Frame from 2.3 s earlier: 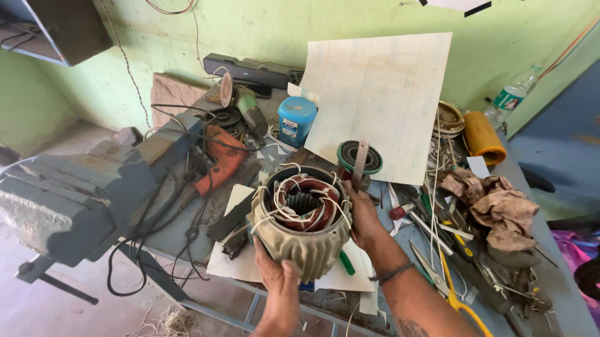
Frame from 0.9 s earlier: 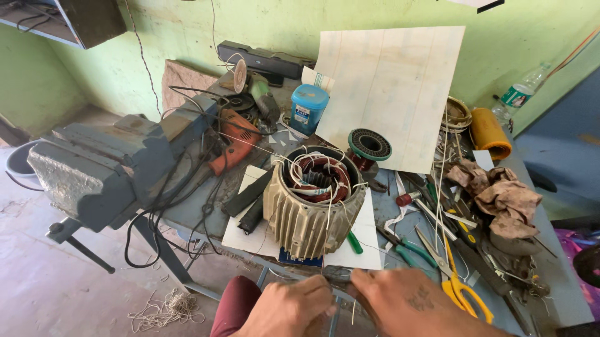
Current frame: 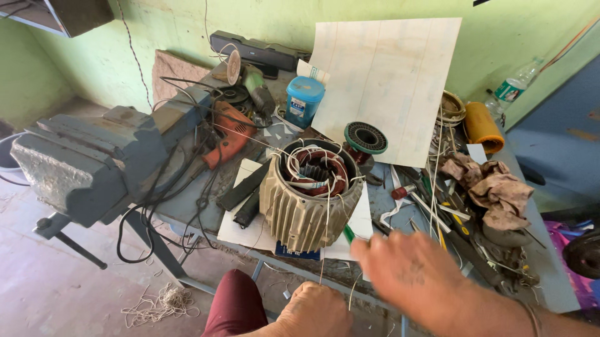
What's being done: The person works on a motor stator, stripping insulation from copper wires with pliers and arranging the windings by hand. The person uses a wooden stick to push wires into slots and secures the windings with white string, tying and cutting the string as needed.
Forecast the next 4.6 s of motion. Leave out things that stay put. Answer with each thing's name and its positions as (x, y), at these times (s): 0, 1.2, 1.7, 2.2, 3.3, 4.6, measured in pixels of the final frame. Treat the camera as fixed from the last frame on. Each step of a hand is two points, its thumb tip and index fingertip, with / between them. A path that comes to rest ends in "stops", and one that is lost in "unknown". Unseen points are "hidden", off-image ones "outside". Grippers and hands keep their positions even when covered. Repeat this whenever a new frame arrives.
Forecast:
flat metal scraping blade: hidden (315, 284) hidden hidden hidden (316, 188)
left hand: (333, 326)/(321, 320) (336, 313)/(326, 313) (288, 293)/(308, 307) (278, 295)/(290, 299) (276, 296)/(291, 295) (275, 280)/(288, 273)
right hand: (376, 264)/(369, 257) (356, 266)/(349, 253) (344, 274)/(343, 266) (336, 263)/(337, 261) (337, 270)/(340, 269) (337, 209)/(336, 217)

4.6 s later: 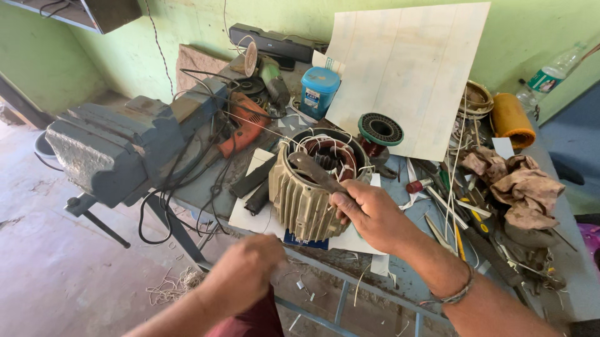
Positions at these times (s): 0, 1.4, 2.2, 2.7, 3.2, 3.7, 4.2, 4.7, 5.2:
flat metal scraping blade: (321, 176) (344, 215) (326, 233) (320, 234) (333, 203) (348, 169) (336, 216) (342, 221) (330, 262)
white-sleeved stator lead wire: hidden (327, 234) (319, 233) (316, 233) (321, 230) (309, 200) (327, 234) stops
left hand: (277, 264)/(289, 257) (322, 293)/(315, 296) (288, 283)/(298, 279) (288, 281)/(293, 288) (313, 296)/(308, 302) (274, 194)/(289, 177) (316, 292)/(313, 309) (309, 296)/(309, 316) (300, 311)/(305, 292)
right hand: (340, 197)/(340, 205) (351, 249)/(360, 244) (335, 250)/(334, 258) (335, 255)/(336, 256) (359, 265)/(361, 257) (351, 182)/(340, 196) (361, 232)/(364, 223) (352, 249)/(357, 252) (334, 271)/(331, 262)

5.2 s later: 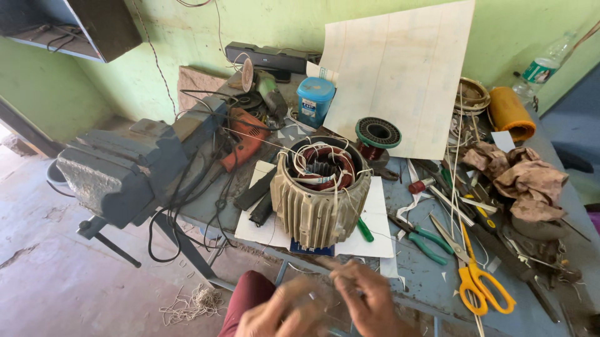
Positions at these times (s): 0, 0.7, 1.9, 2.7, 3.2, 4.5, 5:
flat metal scraping blade: (336, 268) (355, 188) (322, 189) hidden hidden (420, 223) (420, 223)
yellow-handled scissors: (472, 268) (472, 268) (472, 268) (472, 268) hidden (477, 261) (495, 280)
long white insulation sleeve: (456, 173) (456, 173) (456, 173) (456, 173) (456, 173) (456, 173) (466, 211)
white-sleeved stator lead wire: (335, 211) hidden (322, 251) (325, 238) (332, 239) (327, 216) (327, 216)
left hand: (309, 319)/(312, 299) (279, 214)/(303, 201) (311, 301)/(315, 304) (320, 304)/(328, 300) (317, 310)/(311, 301) outside (490, 336)/outside
right hand: (340, 276)/(337, 267) (355, 204)/(342, 211) (339, 207)/(340, 213) (351, 253)/(353, 250) (377, 260)/(372, 251) (475, 285)/(488, 264) (502, 308)/(513, 272)

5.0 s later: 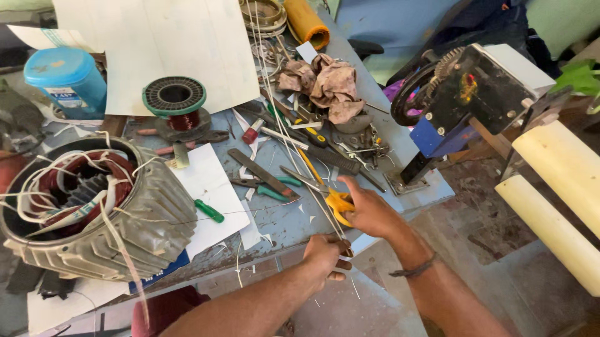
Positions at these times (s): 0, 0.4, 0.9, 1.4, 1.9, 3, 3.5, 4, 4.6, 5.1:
yellow-handled scissors: (332, 197) (360, 224) (347, 246) (349, 228) hidden (344, 189) (333, 182) stops
long white insulation sleeve: (289, 145) (294, 157) (293, 158) (294, 149) (295, 152) (291, 137) stops
short white sleeve piece: hidden hidden hidden hidden hidden hidden hidden (103, 206) outside outside
left hand: (347, 243)/(350, 249) (332, 252)/(335, 257) (280, 273)/(276, 257) (274, 262)/(275, 262) (258, 271)/(259, 282) (235, 319)/(234, 311) (158, 326)/(165, 319) outside outside outside
right hand: (347, 215)/(344, 179) (347, 243)/(356, 226) (325, 261)/(336, 246) (324, 242)/(342, 224) unknown

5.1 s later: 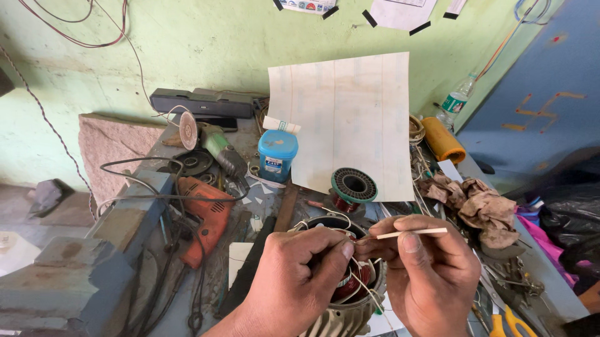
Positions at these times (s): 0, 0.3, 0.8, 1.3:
short white sleeve piece: (411, 233) (388, 238) (369, 216) (361, 203)
left hand: (347, 248)/(350, 247) (356, 249)/(355, 248) (338, 245)/(332, 245) (328, 255)/(332, 247)
right hand: (408, 236)/(400, 224) (379, 243)/(377, 231) (354, 222)/(349, 229) (344, 212)/(349, 211)

